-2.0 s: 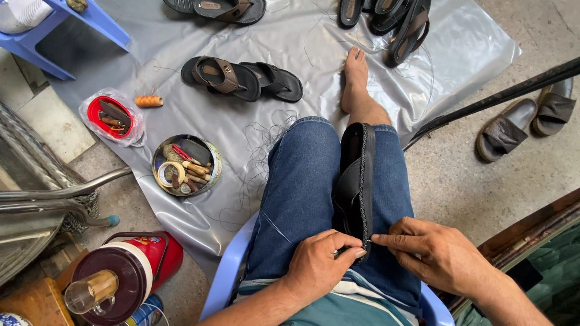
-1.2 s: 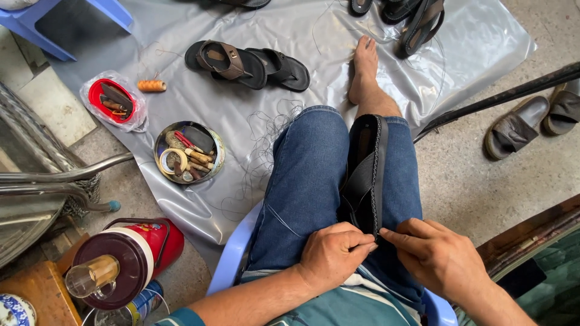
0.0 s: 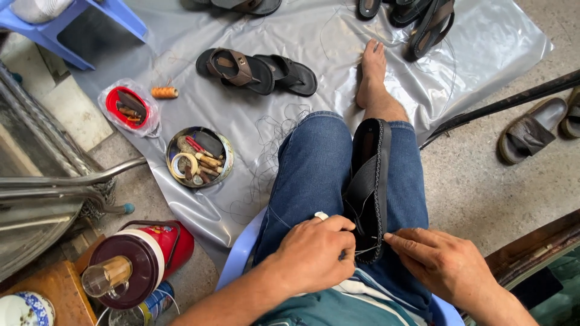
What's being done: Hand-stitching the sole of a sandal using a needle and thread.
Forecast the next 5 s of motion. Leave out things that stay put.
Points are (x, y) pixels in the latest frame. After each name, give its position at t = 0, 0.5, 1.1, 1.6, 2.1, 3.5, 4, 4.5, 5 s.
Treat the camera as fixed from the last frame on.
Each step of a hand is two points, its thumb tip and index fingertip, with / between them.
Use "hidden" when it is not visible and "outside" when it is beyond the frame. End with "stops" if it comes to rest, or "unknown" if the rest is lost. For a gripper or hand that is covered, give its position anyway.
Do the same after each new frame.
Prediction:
wooden-handled stitching awl: hidden hidden (417, 251) (428, 243) (412, 245) hidden (404, 244) (411, 244) (421, 207)
stitching thread: (364, 251) (293, 229) (389, 244) (392, 251) (378, 242) (415, 244) (379, 243) (373, 239) (341, 196)
left hand: (347, 256)/(346, 255) (360, 245)/(365, 231) (360, 246)/(378, 233) (379, 248)/(380, 242) (368, 249)/(373, 232) (343, 252)/(348, 243) (338, 287)/(337, 298) (352, 247)/(363, 238) (242, 194)/(256, 185)
right hand: (402, 257)/(385, 239) (397, 259)/(383, 242) (397, 258)/(393, 247) (405, 242)/(397, 240) (388, 245)/(387, 255) (529, 212)/(531, 198) (386, 242)/(383, 236) (391, 245)/(384, 240) (431, 229)/(409, 214)

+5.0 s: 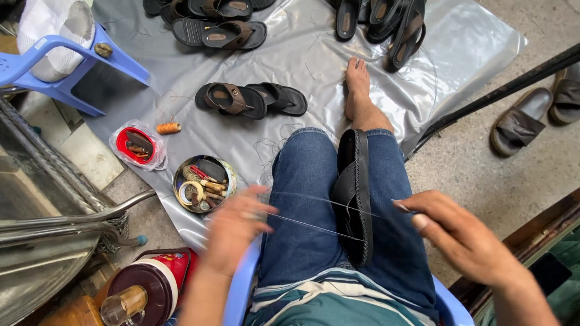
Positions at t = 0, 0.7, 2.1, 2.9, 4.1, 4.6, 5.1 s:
wooden-handled stitching awl: (404, 207) hidden hidden hidden (412, 249) (381, 258) (518, 200)
stitching thread: (331, 203) (355, 246) hidden hidden (366, 241) (357, 251) (380, 244)
left hand: (241, 209)/(254, 200) (360, 252)/(354, 242) (361, 250)/(361, 247) (366, 253)/(372, 249) (349, 259)/(354, 237) (353, 263)/(358, 243) (342, 254)/(348, 248)
right hand: (415, 226)/(395, 214) (400, 248)/(370, 237) (391, 251)/(372, 237) (393, 254)/(375, 236) (396, 256)/(393, 260) (377, 263)/(368, 255) (503, 198)/(501, 169)

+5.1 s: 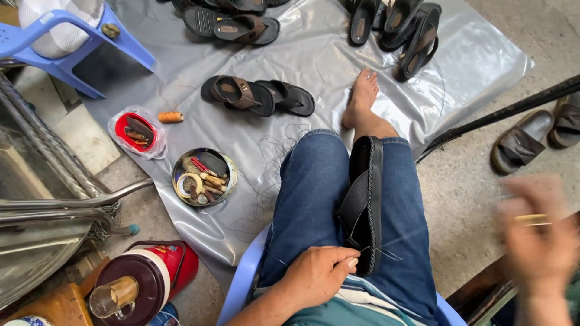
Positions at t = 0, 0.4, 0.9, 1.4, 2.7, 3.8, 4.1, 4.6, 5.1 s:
wooden-handled stitching awl: (532, 220) (407, 245) (410, 257) (417, 274) hidden hidden hidden hidden (418, 248)
stitching thread: (388, 254) (386, 250) (376, 253) hidden hidden hidden hidden hidden (378, 245)
left hand: (351, 263)/(356, 257) (354, 278)/(360, 283) (361, 261)/(364, 253) (373, 285)/(378, 267) (364, 253)/(359, 248) (361, 252)/(361, 250) (346, 262)/(352, 258) (356, 252)/(371, 235) (353, 251)/(360, 236)
right hand: (516, 217)/(517, 187) (393, 246)/(393, 241) (393, 259)/(386, 252) (395, 278)/(397, 283) (404, 253)/(375, 241) (393, 255)/(378, 239) (397, 256)/(378, 239) (396, 259)/(374, 239) (395, 253)/(391, 245)

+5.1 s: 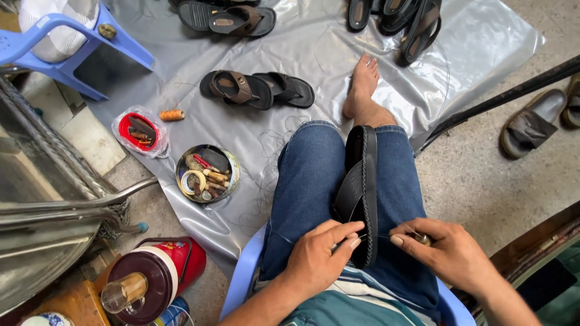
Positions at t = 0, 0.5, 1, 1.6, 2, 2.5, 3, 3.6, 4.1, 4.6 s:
black thong sandal: (357, 196) (355, 198) (356, 194) (359, 196) (359, 198) (357, 195) (373, 201) (396, 96) (385, 78) (392, 79)
brown-strapped thong sandal: (242, 21) (242, 21) (242, 21) (242, 21) (242, 21) (242, 21) (242, 21) (242, 21) (242, 21) (302, 24)
wooden-handled stitching awl: (420, 238) (402, 236) (376, 245) (478, 220) (407, 238) (414, 237) (380, 143) (435, 114) (428, 106) (422, 99)
stitching thread: (379, 236) (361, 238) (352, 235) (400, 225) (380, 236) (373, 231) hidden hidden hidden hidden
left hand: (354, 243)/(361, 228) (345, 257)/(347, 229) (342, 242)/(344, 224) (339, 256)/(344, 249) (351, 281)/(352, 278) (355, 244)/(356, 230) (359, 255)/(360, 258) (249, 75)/(249, 74) (256, 39)/(247, 29) (298, 57)/(296, 52)
right hand: (397, 244)/(393, 236) (382, 237)/(378, 244) (365, 250)/(356, 240) (457, 213)/(460, 187) (389, 238)/(386, 233) (390, 235)/(385, 226) (375, 156)/(379, 140) (417, 103)/(416, 109) (336, 75)/(362, 54) (364, 49)/(365, 65)

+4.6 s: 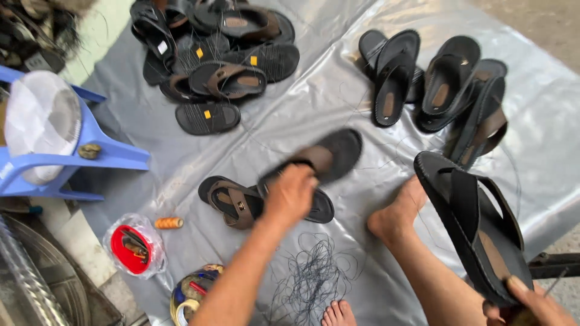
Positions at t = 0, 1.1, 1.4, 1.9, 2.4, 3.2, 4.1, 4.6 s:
black thong sandal: (471, 228) (435, 218) (402, 212) (449, 188) (384, 212) (378, 212) (375, 207) (374, 203)
brown-strapped thong sandal: (314, 161) (339, 257) (320, 236) (313, 279) (310, 283) (311, 277) (313, 270) (308, 277)
wooden-handled stitching awl: (544, 299) (479, 316) (456, 303) (451, 280) (425, 276) (420, 271) (418, 266) (414, 261)
left hand: (311, 181)/(308, 172) (320, 246)/(313, 243) (292, 220)/(286, 212) (294, 263)/(270, 217) (293, 259)/(270, 216) (295, 256)/(272, 212) (296, 253)/(274, 208) (294, 256)/(269, 211)
right hand: (420, 173)/(417, 178) (429, 230)/(419, 211) (444, 281)/(428, 249) (443, 257)/(434, 252) (408, 264)/(396, 247) (399, 263)/(390, 244) (395, 261)/(389, 234) (392, 256)/(387, 236)

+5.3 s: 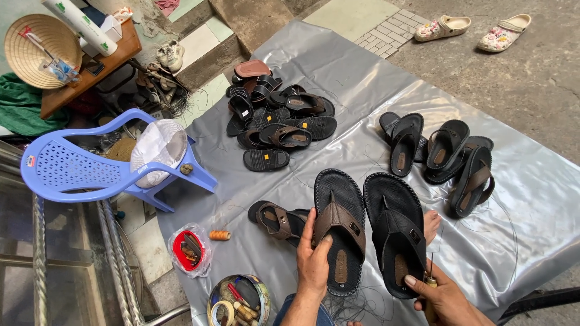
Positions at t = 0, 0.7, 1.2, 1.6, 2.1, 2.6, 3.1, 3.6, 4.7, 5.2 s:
black thong sandal: (395, 235) (394, 233) (399, 235) (397, 233) (394, 231) (397, 229) (398, 231) (399, 232) (399, 237) (420, 241)
brown-strapped thong sandal: (340, 231) (339, 229) (343, 233) (342, 230) (341, 228) (344, 226) (346, 226) (347, 227) (355, 248) (322, 217)
wooden-handled stitching awl: (430, 290) (428, 288) (432, 293) (432, 292) (428, 290) (431, 287) (432, 289) (433, 289) (439, 289) (448, 277)
left hand: (328, 242)/(315, 209) (327, 241)/(315, 208) (322, 232)/(321, 211) (325, 233)/(319, 209) (327, 234)/(317, 209) (329, 232)/(321, 207) (332, 232)/(322, 207) (331, 232)/(323, 206) (344, 245)/(333, 225) (316, 222)/(295, 219)
right hand: (410, 279)/(405, 262) (408, 278)/(405, 260) (411, 282)/(406, 264) (411, 282)/(407, 262) (409, 281)/(405, 260) (411, 281)/(409, 259) (412, 279)/(409, 260) (412, 280)/(409, 261) (419, 275)/(414, 258) (432, 265)/(433, 262)

